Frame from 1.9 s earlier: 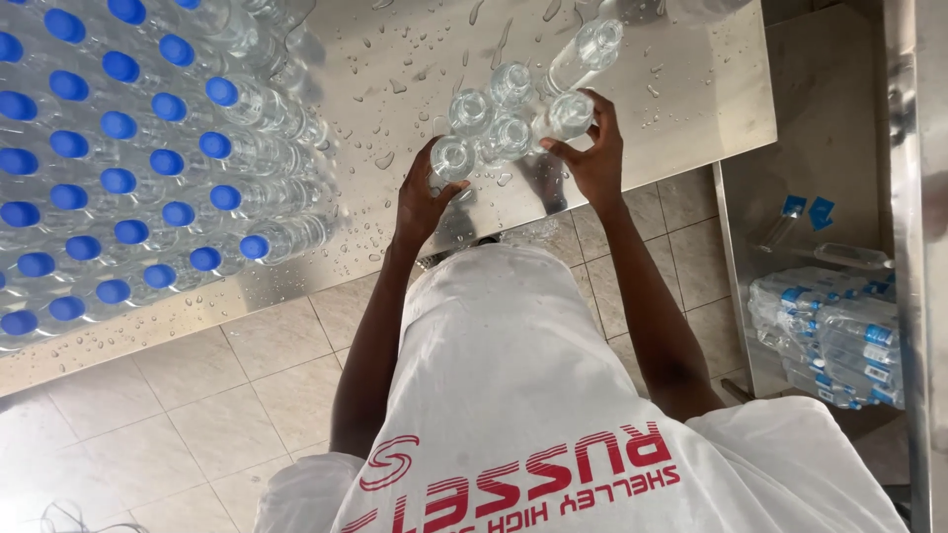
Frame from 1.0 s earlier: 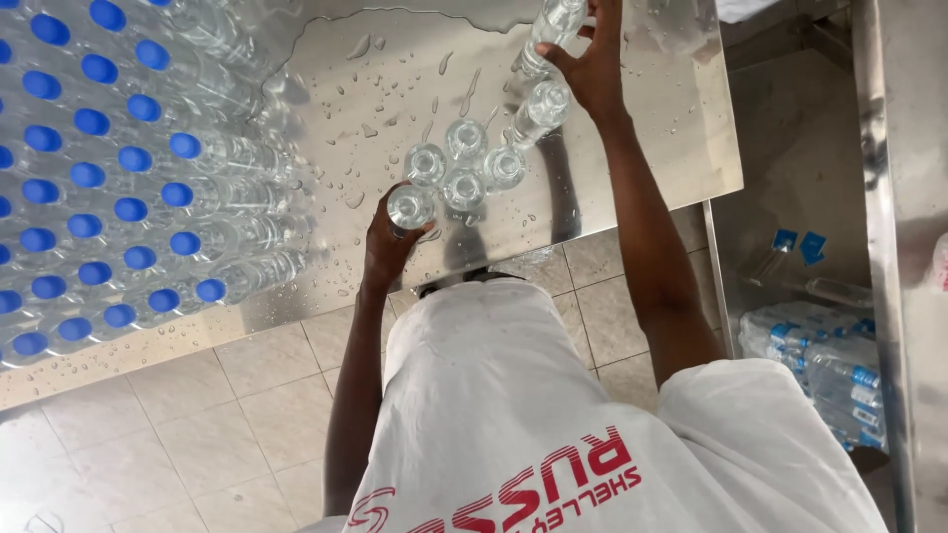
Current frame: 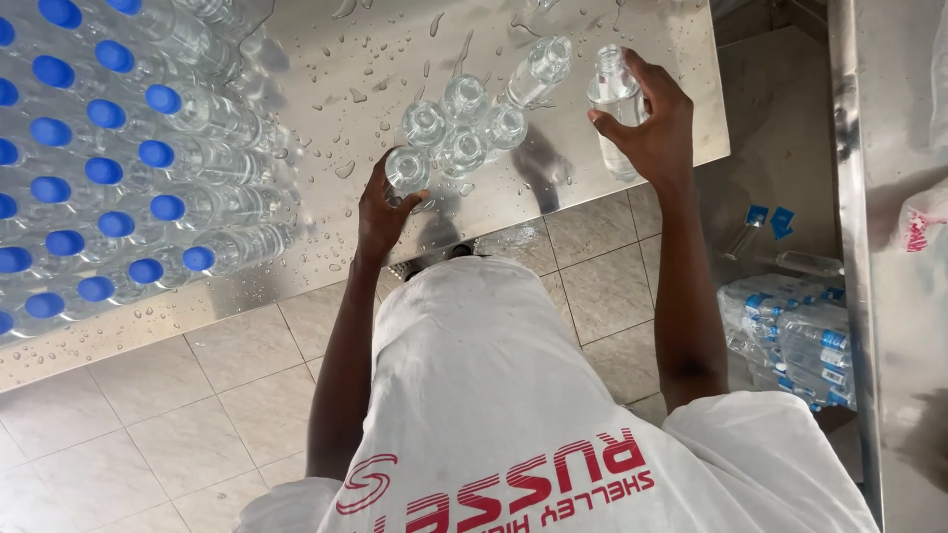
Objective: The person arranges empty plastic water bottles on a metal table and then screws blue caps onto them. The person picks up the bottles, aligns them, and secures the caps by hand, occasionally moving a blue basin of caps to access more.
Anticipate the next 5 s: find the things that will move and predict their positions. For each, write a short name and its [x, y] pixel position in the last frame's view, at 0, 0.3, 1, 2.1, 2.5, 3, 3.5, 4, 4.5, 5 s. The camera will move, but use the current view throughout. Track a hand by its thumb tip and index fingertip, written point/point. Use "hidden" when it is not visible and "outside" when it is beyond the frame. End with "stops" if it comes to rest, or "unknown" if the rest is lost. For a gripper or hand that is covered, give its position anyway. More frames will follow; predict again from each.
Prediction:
clear plastic bottle: [616, 107] [612, 100] [609, 94] [545, 123] stops
clear plastic bottle: hidden hidden hidden hidden outside outside [622, 88] [610, 85] [606, 81] [584, 94]
right hand: [594, 112]/[624, 53] [588, 106]/[608, 46] [583, 96]/[616, 38] [607, 57]/[632, 26] outside [565, 6]/outside [601, 104]/[613, 34] [593, 106]/[595, 33] [587, 99]/[624, 31] [566, 116]/[608, 50]

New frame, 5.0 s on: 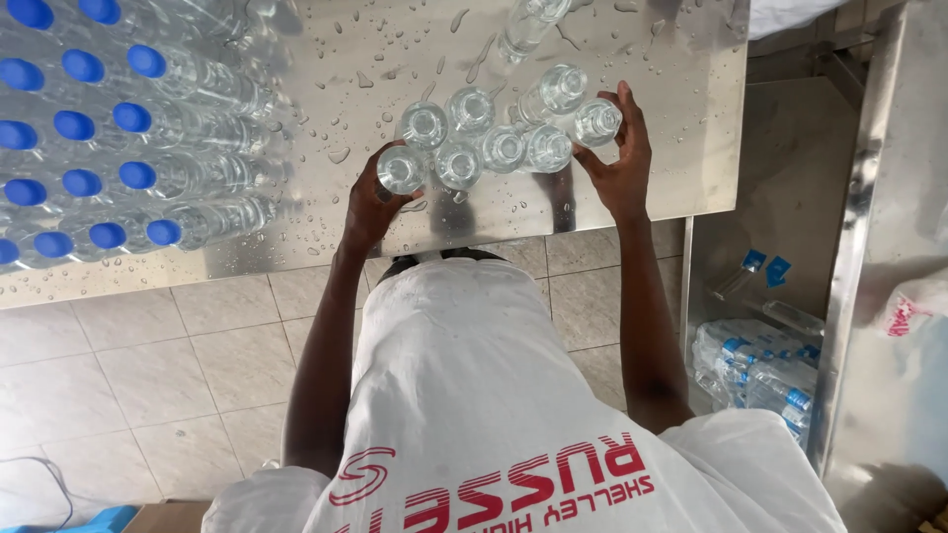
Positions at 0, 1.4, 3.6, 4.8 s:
clear plastic bottle: [594, 123] [556, 124] stops
left hand: [422, 192]/[400, 145] [430, 234]/[367, 148] outside outside
right hand: [570, 144]/[624, 86] outside [637, 214]/[627, 201] [661, 278]/[640, 248]

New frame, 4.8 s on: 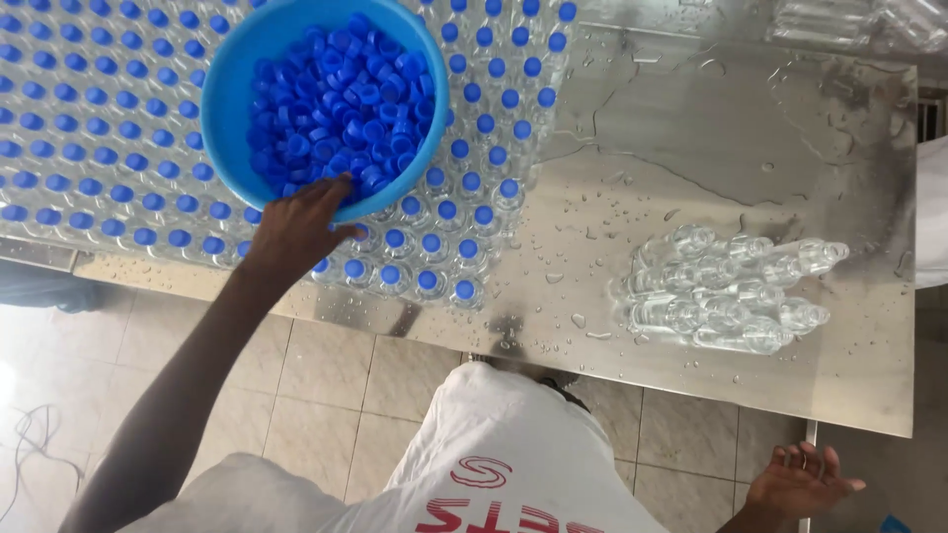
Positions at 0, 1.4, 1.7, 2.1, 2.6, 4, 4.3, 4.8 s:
blue basin of caps: [326, 107] hidden [338, 170] stops
handful of blue caps: hidden hidden hidden [620, 280] [588, 323] [632, 315] [630, 329] [619, 330]
blue bottle cap: hidden hidden hidden hidden [645, 303] [692, 237] stops
blue bottle cap: hidden hidden hidden hidden hidden hidden [661, 305] [731, 240]
right hand: [860, 490]/[826, 453] [909, 461]/[880, 432] outside/[946, 395] [710, 315]/[710, 291] [631, 316]/[653, 286] [687, 240]/[683, 227] [665, 315]/[657, 289] [730, 238]/[726, 225]

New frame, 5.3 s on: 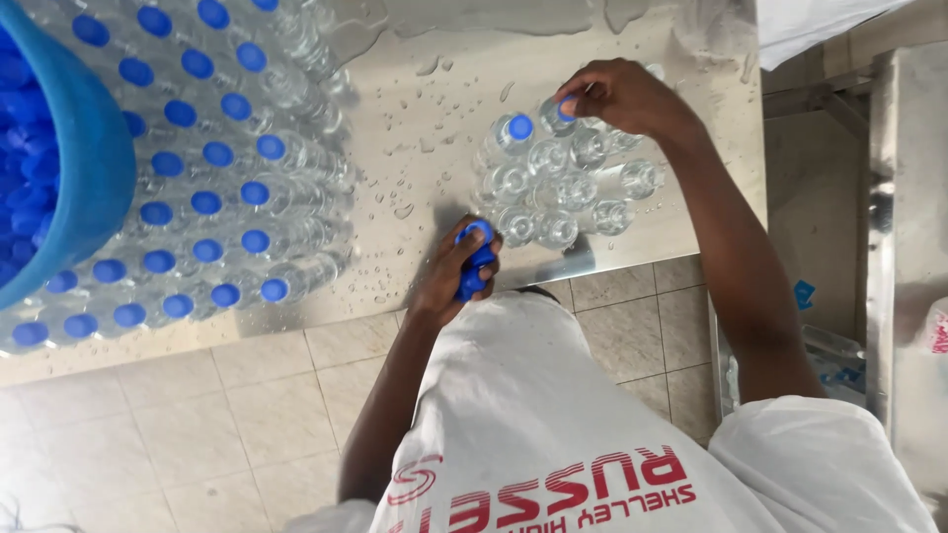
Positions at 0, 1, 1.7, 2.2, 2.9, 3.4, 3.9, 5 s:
handful of blue caps: [474, 259] [471, 268] [463, 263] [496, 257] [518, 259] [497, 268] [518, 273] [476, 285]
blue bottle cap: hidden [668, 79] [623, 76] [616, 76] [600, 60] stops
blue bottle cap: hidden hidden hidden hidden [663, 141] [643, 127] [644, 126] [601, 145]
left hand: [485, 230]/[482, 238] [459, 222]/[488, 241] [447, 218]/[476, 242] [481, 205]/[514, 244] [516, 207]/[543, 230] [507, 227]/[518, 245] [532, 241]/[560, 233] [493, 256]/[510, 236]
right hand: [564, 106]/[559, 100] [645, 86]/[658, 60] [602, 101]/[608, 73] [607, 81]/[605, 63] [658, 152]/[656, 125] [652, 125]/[644, 111] [648, 126]/[653, 106] [603, 141]/[592, 133]

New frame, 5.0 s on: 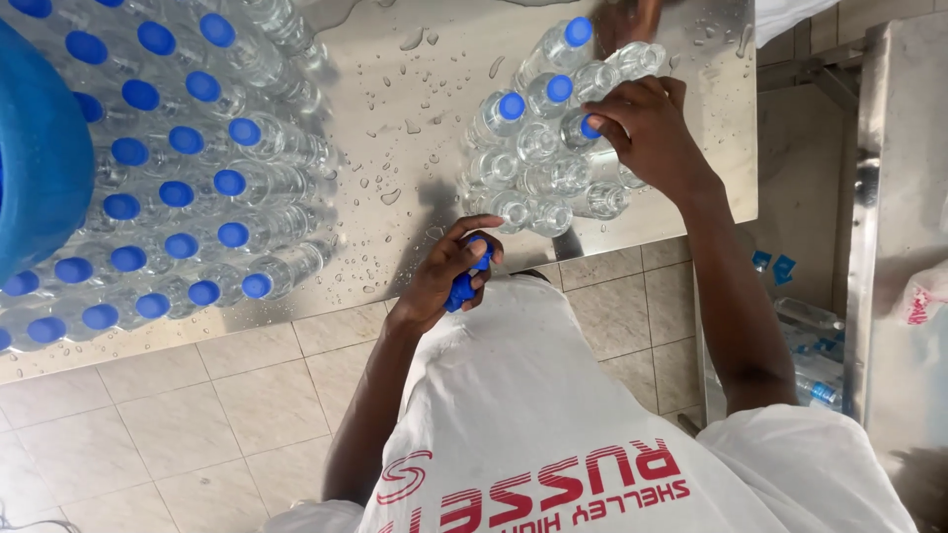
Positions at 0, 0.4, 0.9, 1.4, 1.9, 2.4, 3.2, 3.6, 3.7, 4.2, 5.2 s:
handful of blue caps: [467, 277] [479, 265] [492, 285] [459, 270] [478, 222] [477, 205] [455, 271] [449, 293] [451, 293] [457, 298] [486, 218]
blue bottle cap: hidden hidden [531, 241] [544, 146] stops
blue bottle cap: hidden hidden hidden [470, 231] [493, 177] [500, 161] stops
blue bottle cap: hidden hidden hidden hidden hidden hidden hidden hidden [461, 293] [562, 217] [557, 214]
left hand: [484, 247]/[500, 224] [486, 232]/[512, 224] [518, 243]/[535, 226] [459, 218]/[490, 195] [505, 168]/[498, 143] [519, 158]/[520, 157] [433, 198]/[479, 204] [449, 251]/[470, 241] [449, 261]/[471, 249] [451, 294]/[471, 268] [535, 211]/[518, 195]
right hand: [594, 122]/[582, 114] [592, 121]/[583, 109] [531, 265]/[521, 223] [550, 140]/[533, 133] [542, 135]/[534, 132] [539, 132]/[535, 121] [453, 305]/[445, 262] [445, 317]/[442, 287] [458, 318]/[461, 284] [543, 226]/[558, 202] [551, 221]/[546, 204]

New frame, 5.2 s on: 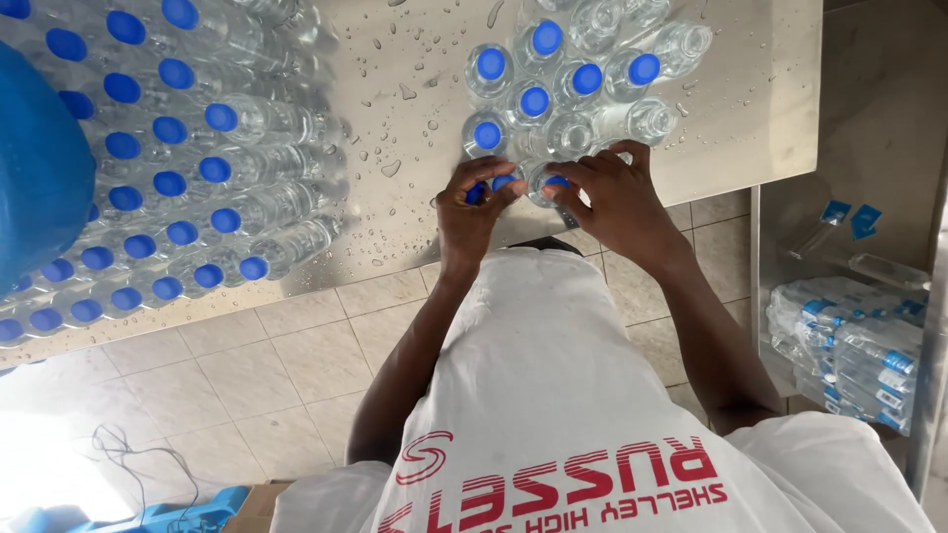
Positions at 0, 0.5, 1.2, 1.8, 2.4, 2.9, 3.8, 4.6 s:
blue bottle cap: hidden hidden [537, 211] [566, 142] [560, 160] [541, 172] hidden [538, 202]
handful of blue caps: hidden hidden hidden hidden hidden hidden outside [322, 202]
left hand: [527, 183]/[510, 166] [521, 175]/[496, 160] [541, 220]/[521, 167] [408, 231]/[386, 197] outside outside outside [309, 157]/[330, 165]
right hand: [550, 192]/[546, 173] [545, 192]/[547, 175] [534, 235]/[520, 202] [574, 155]/[562, 123] [591, 133]/[591, 125] [576, 140]/[582, 126] [372, 162]/[376, 132] [323, 161]/[321, 124]

